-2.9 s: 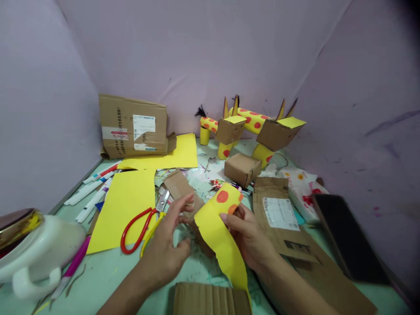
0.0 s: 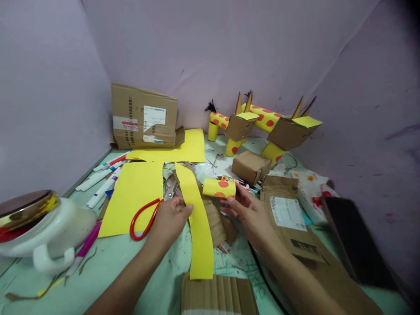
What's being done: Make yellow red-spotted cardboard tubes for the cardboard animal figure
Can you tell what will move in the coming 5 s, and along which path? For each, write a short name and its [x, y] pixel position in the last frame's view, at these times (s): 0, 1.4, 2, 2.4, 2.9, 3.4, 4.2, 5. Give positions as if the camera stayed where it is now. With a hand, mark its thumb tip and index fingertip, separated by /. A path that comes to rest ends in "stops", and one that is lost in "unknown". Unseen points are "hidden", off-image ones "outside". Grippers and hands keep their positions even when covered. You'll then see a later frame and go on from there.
yellow paper strip: [199, 223] [212, 201] [193, 233] [224, 230] [221, 234] [191, 211] [196, 217] [204, 180]
scissors with red and yellow handles: [156, 209] [164, 210] [157, 209] [157, 209] [157, 209] [157, 209] [157, 209] [165, 206]
left hand: [197, 208]/[193, 207] [157, 222]/[162, 207] [200, 219]/[201, 218] [208, 286]/[198, 287] [199, 273]/[186, 271] [193, 216]/[178, 227] [193, 202]/[190, 212] [159, 223]/[161, 202]
right hand: [226, 196]/[230, 181] [217, 203]/[221, 208] [205, 218]/[205, 235] [221, 214]/[210, 203] [238, 188]/[226, 185] [284, 165]/[278, 157] [203, 234]/[199, 223] [208, 206]/[206, 187]

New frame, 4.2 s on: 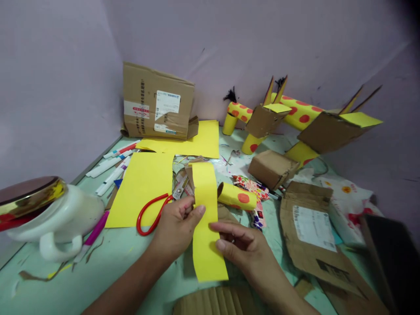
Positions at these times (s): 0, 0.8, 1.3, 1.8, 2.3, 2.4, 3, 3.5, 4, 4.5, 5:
yellow red-spotted cardboard tube: [237, 197] [237, 197] [237, 197] [237, 197] [237, 197] [237, 197] [237, 197] [237, 197] [239, 182] [207, 208] [211, 213]
yellow paper strip: [207, 221] [218, 179] [198, 224] [209, 209] [206, 210] [206, 210] [207, 211] [194, 190] [200, 186] [202, 184] [201, 188]
scissors with red and yellow handles: [164, 205] [173, 203] [167, 204] stops
left hand: [206, 205]/[201, 215] [166, 220]/[169, 198] [199, 214]/[197, 217] [209, 229]/[210, 240] [216, 228]/[210, 237] [216, 226]/[210, 234] [218, 224]/[217, 219] [196, 191]/[188, 205] [201, 204]/[194, 197] [198, 232]/[207, 234] [199, 219]/[187, 201]
right hand: [215, 243]/[210, 228] [221, 209]/[220, 187] [217, 249]/[203, 233] [218, 227]/[216, 231] [215, 230]/[216, 234] [215, 231]/[215, 236] [217, 233]/[217, 236] [264, 199]/[267, 190] [249, 188]/[257, 175] [219, 219]/[221, 202] [222, 220]/[224, 209]

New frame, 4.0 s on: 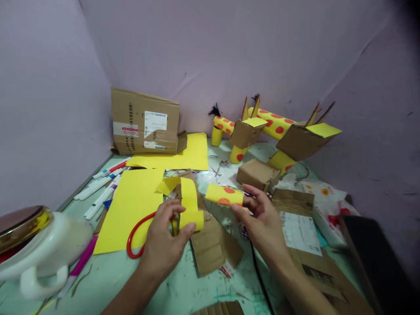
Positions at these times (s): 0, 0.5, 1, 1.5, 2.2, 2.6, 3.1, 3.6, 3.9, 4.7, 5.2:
yellow red-spotted cardboard tube: [224, 195] [196, 224] [200, 228] [207, 230] [196, 254] [196, 252] [205, 250] [206, 252] [206, 252] [206, 245] [205, 248]
yellow paper strip: [189, 201] [190, 200] [190, 204] [194, 204] [179, 212] [181, 215] [198, 223] [199, 220] [200, 220] [208, 217] [204, 216]
left hand: [190, 221]/[184, 213] [188, 250]/[196, 252] [189, 236]/[177, 217] [193, 245]/[183, 222] [187, 227]/[194, 228] [190, 232]/[182, 256] [195, 244]/[196, 269] [198, 242]/[193, 262] [200, 245]/[204, 246] [191, 243]/[188, 226] [200, 261]/[200, 234]
right hand: [233, 201]/[242, 186] [207, 234]/[209, 217] [210, 235]/[212, 223] [209, 234]/[224, 230] [199, 263]/[214, 259] [199, 255]/[214, 255] [204, 246]/[211, 230] [204, 242]/[206, 235] [204, 241]/[206, 235] [209, 235]/[212, 231] [208, 238]/[210, 232]

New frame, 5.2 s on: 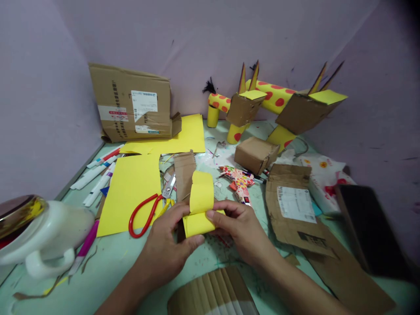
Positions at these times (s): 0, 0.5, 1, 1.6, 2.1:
yellow red-spotted cardboard tube: [203, 223] [203, 222] [208, 234] [206, 224] [211, 218]
yellow paper strip: [201, 195] [199, 195] [203, 205] [198, 200] [201, 194]
left hand: [199, 235]/[198, 212] [201, 232]/[200, 213] [205, 244]/[207, 228] [204, 232]/[202, 212] [189, 229]/[186, 205]
right hand: [205, 213]/[208, 209] [210, 212]/[206, 205] [210, 222]/[208, 226] [201, 242]/[203, 205] [205, 230]/[210, 205]

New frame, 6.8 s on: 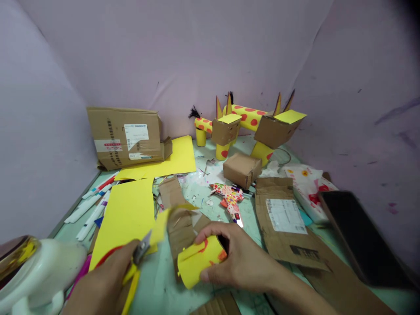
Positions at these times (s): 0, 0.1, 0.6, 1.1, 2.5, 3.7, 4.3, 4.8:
yellow red-spotted cardboard tube: [201, 260] [202, 260] [200, 255] [194, 255] [190, 246] [197, 228] [194, 227] [206, 206]
yellow paper strip: [195, 262] [194, 262] [189, 257] [180, 259] [180, 249] [184, 217] [180, 218] [174, 237]
scissors with red and yellow handles: hidden [131, 240] [139, 223] [135, 225] stops
right hand: [202, 284]/[196, 248] [201, 282]/[197, 246] [199, 276]/[197, 249] [189, 273]/[188, 263] [189, 257]/[189, 227] [199, 236]/[201, 216] [199, 232]/[202, 214] [210, 209]/[216, 197]

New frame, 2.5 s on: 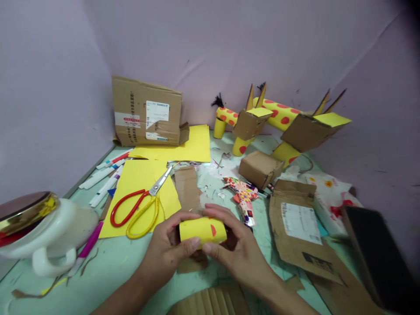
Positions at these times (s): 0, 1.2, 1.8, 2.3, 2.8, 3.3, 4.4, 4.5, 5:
yellow red-spotted cardboard tube: [203, 232] [211, 215] [209, 215] [223, 197] stops
yellow paper strip: [195, 232] [201, 203] [197, 203] [189, 220] [194, 232] [221, 212] [254, 189] [258, 188] [202, 247]
scissors with red and yellow handles: [146, 201] [146, 201] [146, 201] [146, 201] [146, 201] [149, 199] [171, 222] [174, 225] [144, 203]
left hand: [201, 235]/[198, 220] [192, 223]/[181, 212] [198, 227]/[188, 214] [178, 237]/[179, 238] [174, 245]/[176, 270] [135, 216]/[143, 199] unknown
right hand: [205, 242]/[206, 213] [216, 224]/[218, 205] [219, 219]/[219, 203] [229, 200]/[235, 189] [206, 222]/[206, 219] [227, 207]/[235, 215] [265, 190]/[261, 191] [271, 189]/[265, 191] [208, 230]/[212, 238]

